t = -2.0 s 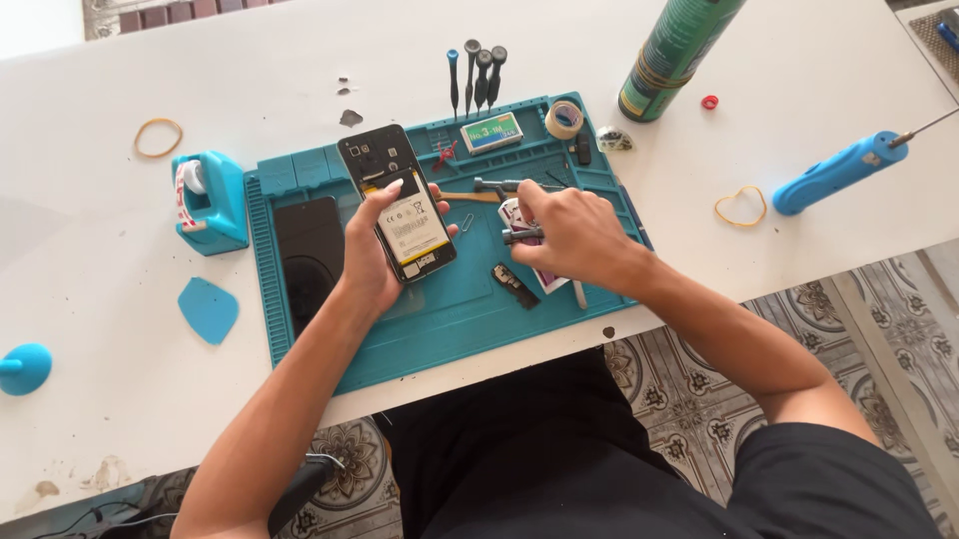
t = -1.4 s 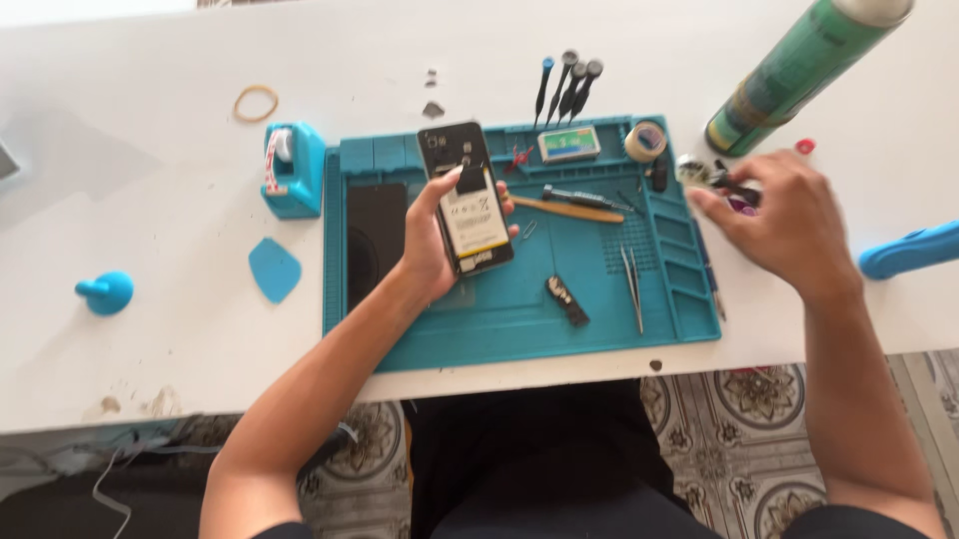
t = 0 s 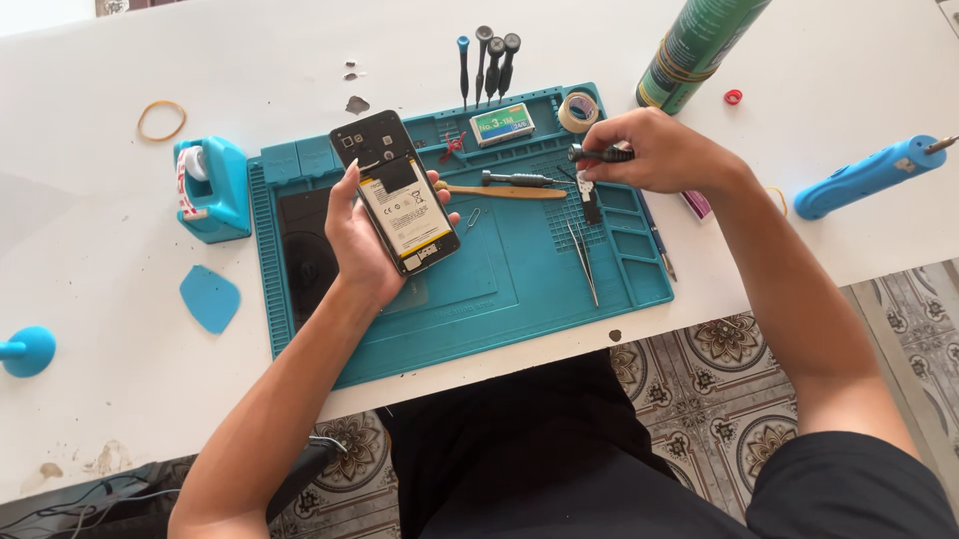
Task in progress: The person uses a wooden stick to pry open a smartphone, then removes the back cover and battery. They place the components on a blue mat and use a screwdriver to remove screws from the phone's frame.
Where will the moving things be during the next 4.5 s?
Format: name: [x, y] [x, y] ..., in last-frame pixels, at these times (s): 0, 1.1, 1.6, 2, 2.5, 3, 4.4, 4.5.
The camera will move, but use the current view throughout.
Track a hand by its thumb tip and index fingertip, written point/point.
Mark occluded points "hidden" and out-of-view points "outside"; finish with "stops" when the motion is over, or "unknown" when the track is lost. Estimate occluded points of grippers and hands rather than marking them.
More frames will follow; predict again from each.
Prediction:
opened smartphone with exposed battery: [394, 192] [200, 155] [168, 156] [180, 159] [193, 161] [207, 157] [237, 159] [241, 153]
dark precision screwdriver: [604, 154] [493, 214] [317, 225] [355, 252] [405, 221] [410, 173] [434, 224] [424, 219]
small black plate with white patch: [589, 196] hidden [285, 218] [300, 221] [300, 221] [300, 221] hidden hidden
clear phone back cover: [405, 292] [405, 292] [405, 292] [387, 258] [389, 235] [399, 239] stops
left hand: [349, 170]/[416, 160] [74, 178]/[165, 95] [52, 181]/[133, 94] [55, 181]/[143, 91] [77, 177]/[164, 94] [105, 172]/[184, 98] [148, 160]/[232, 106] [149, 152]/[236, 105]
right hand: [587, 181]/[585, 164] [491, 227]/[496, 211] [313, 227]/[308, 209] [379, 333]/[327, 196] [410, 299]/[387, 160] [396, 203]/[400, 160] [413, 262]/[463, 231] [404, 266]/[457, 222]

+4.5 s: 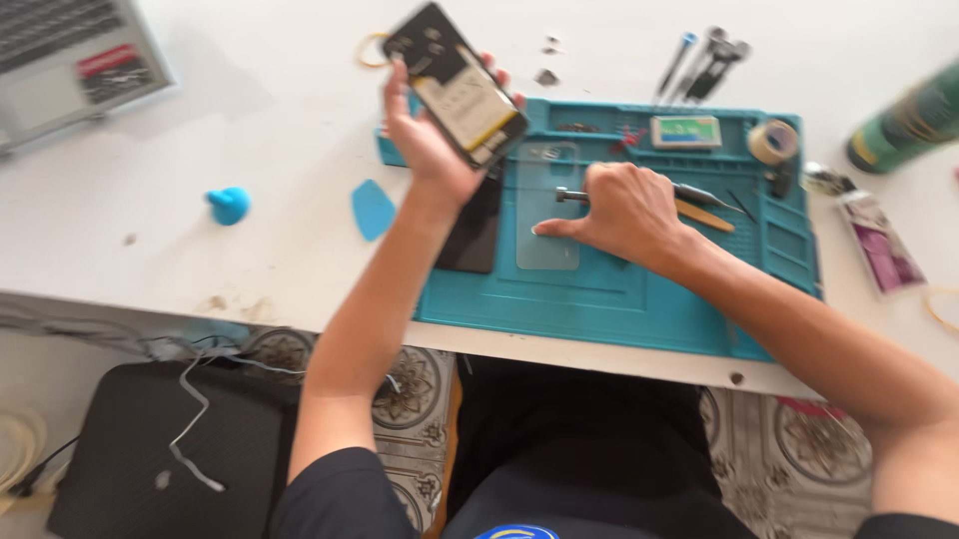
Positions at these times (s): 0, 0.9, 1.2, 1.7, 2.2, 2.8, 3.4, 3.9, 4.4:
opened smartphone with exposed battery: [454, 85] [477, 96] [487, 96] [502, 104] [511, 117] [490, 125] [497, 126] [504, 132] [506, 133]
dark precision screwdriver: [578, 196] [611, 146] [757, 149] [739, 154] [609, 269] [584, 288] [620, 234] [649, 214] [658, 209]
clear phone back cover: [547, 207] [580, 171] [711, 179] [766, 212] [753, 208] stops
left hand: [388, 64]/[466, 42] [424, 76]/[495, 62] [434, 74]/[507, 63] [450, 76]/[523, 69] [462, 84]/[533, 78] [442, 95]/[518, 79] [453, 96]/[530, 85] [463, 101]/[539, 90] [467, 101]/[542, 91]
right hand: [544, 234]/[608, 210] [589, 164]/[607, 179] [724, 173]/[756, 177] [704, 172]/[712, 158] [605, 280]/[580, 248] [582, 290]/[561, 266] [623, 232]/[617, 220] [654, 225]/[637, 207] [656, 220]/[640, 201]

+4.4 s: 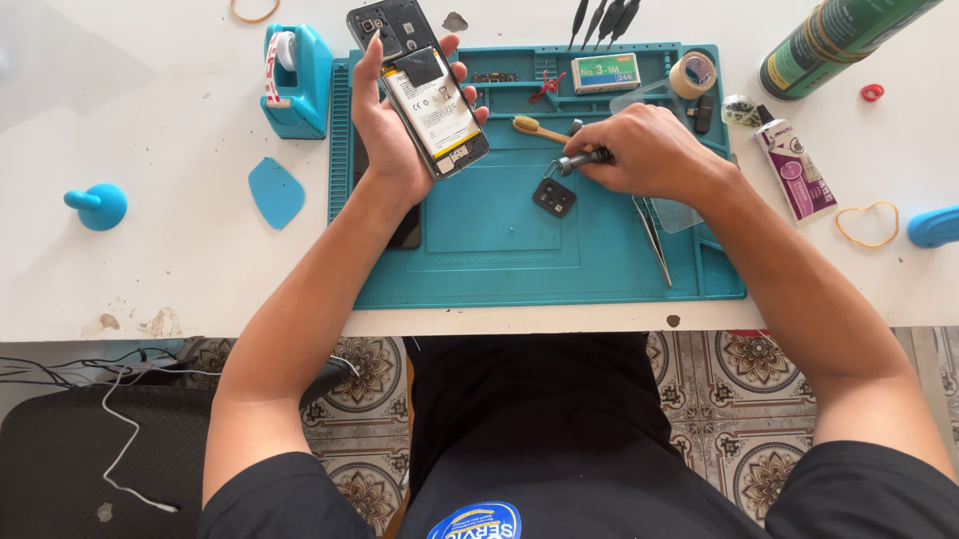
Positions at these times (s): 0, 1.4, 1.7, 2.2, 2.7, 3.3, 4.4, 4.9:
opened smartphone with exposed battery: [418, 87] [435, 95] [458, 101] [466, 107] [466, 108] [467, 108] [469, 107] [422, 71]
dark precision screwdriver: [589, 157] [564, 161] [570, 134] [578, 133] [595, 139] [621, 132] [732, 82] [710, 91]
wooden toothbrush: [563, 138] [563, 138] [563, 138] [563, 138] [579, 135] [619, 120] [789, 129] [822, 142]
left hand: [366, 53]/[452, 35] [385, 56]/[473, 46] [423, 71]/[501, 57] [437, 70]/[510, 64] [437, 72]/[510, 66] [437, 72]/[510, 65] [439, 68]/[510, 65] [331, 32]/[452, 19]
right hand: [588, 169]/[571, 151] [560, 160]/[565, 142] [559, 135]/[571, 120] [571, 140]/[568, 126] [588, 151]/[579, 121] [623, 146]/[614, 123] [724, 98]/[763, 91] [695, 129]/[720, 96]

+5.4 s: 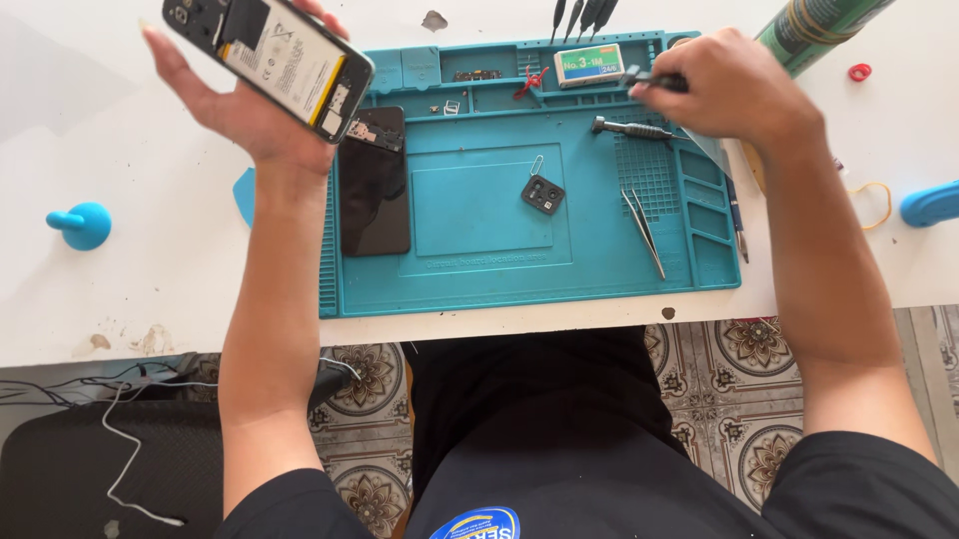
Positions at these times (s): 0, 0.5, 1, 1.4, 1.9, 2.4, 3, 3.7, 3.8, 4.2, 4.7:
opened smartphone with exposed battery: [270, 52] [443, 120] [456, 120] [458, 126] [457, 128] [466, 133] [477, 162] [473, 164] [474, 165] [468, 194] [472, 198]
dark precision screwdriver: [659, 81] [562, 175] [554, 191] [677, 88] [711, 29] [604, 136] [587, 132] [587, 124] [586, 124] [568, 148] [566, 149]
square black camera cover: [542, 195] [542, 195] [544, 177] [662, 98] [713, 109] stops
left hand: [136, 38]/outside [406, 70]/[472, 65] [417, 72]/[486, 70] [419, 74]/[492, 76] [401, 65]/[489, 74] [441, 92]/[495, 98] [479, 165]/[500, 132] [482, 158]/[504, 144] [479, 153]/[507, 140] [472, 103]/[512, 143] [480, 104]/[511, 162]
right hand: [645, 90]/[665, 81] [559, 214]/[579, 170] [557, 203]/[585, 183] [667, 111]/[673, 88] [679, 42]/[681, 56] [592, 145]/[582, 128] [566, 144]/[569, 122] [567, 133]/[575, 115] [564, 133]/[574, 118] [544, 146]/[570, 153] [549, 164]/[566, 138]

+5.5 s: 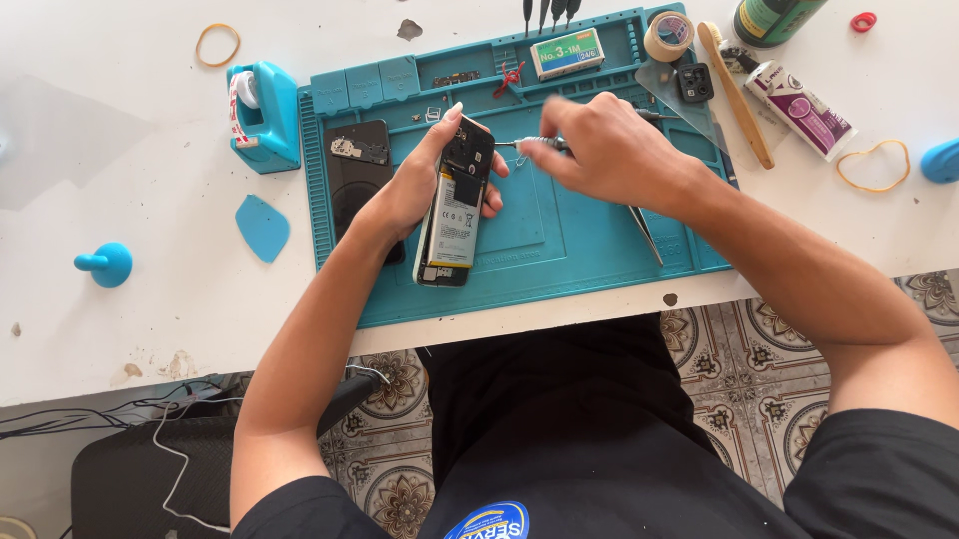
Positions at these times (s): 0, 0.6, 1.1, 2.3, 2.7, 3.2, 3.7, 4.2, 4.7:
left hand: [449, 110]/[489, 155] [447, 112]/[487, 150] [448, 113]/[488, 147] [445, 111]/[489, 148] [444, 111]/[491, 140] [445, 109]/[492, 142] [452, 112]/[500, 162] [451, 110]/[498, 156] [456, 112]/[507, 176]
right hand: [528, 159]/[552, 132] [528, 163]/[556, 107] [528, 144]/[550, 121] [555, 138]/[550, 114] [536, 151]/[534, 132] [532, 145]/[535, 128] [526, 141]/[550, 126] [521, 153]/[551, 145] [527, 155]/[545, 134]

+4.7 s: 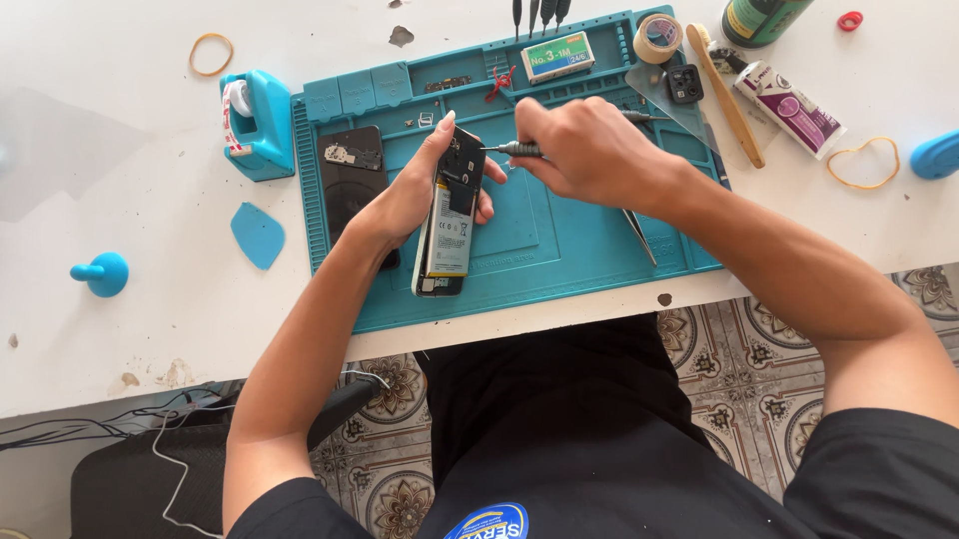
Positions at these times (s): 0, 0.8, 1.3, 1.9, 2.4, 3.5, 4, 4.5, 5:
dark precision screwdriver: [530, 148] [533, 152] [535, 150] [530, 151] [535, 151] hidden [574, 119] [579, 118] [583, 118]
right hand: [517, 160]/[535, 137] [511, 162]/[546, 137] [515, 164]/[542, 110] [506, 168]/[525, 140] [510, 170]/[534, 124] [583, 141]/[552, 105] [578, 130]/[557, 102] [577, 136]/[540, 108] [584, 132]/[556, 96]

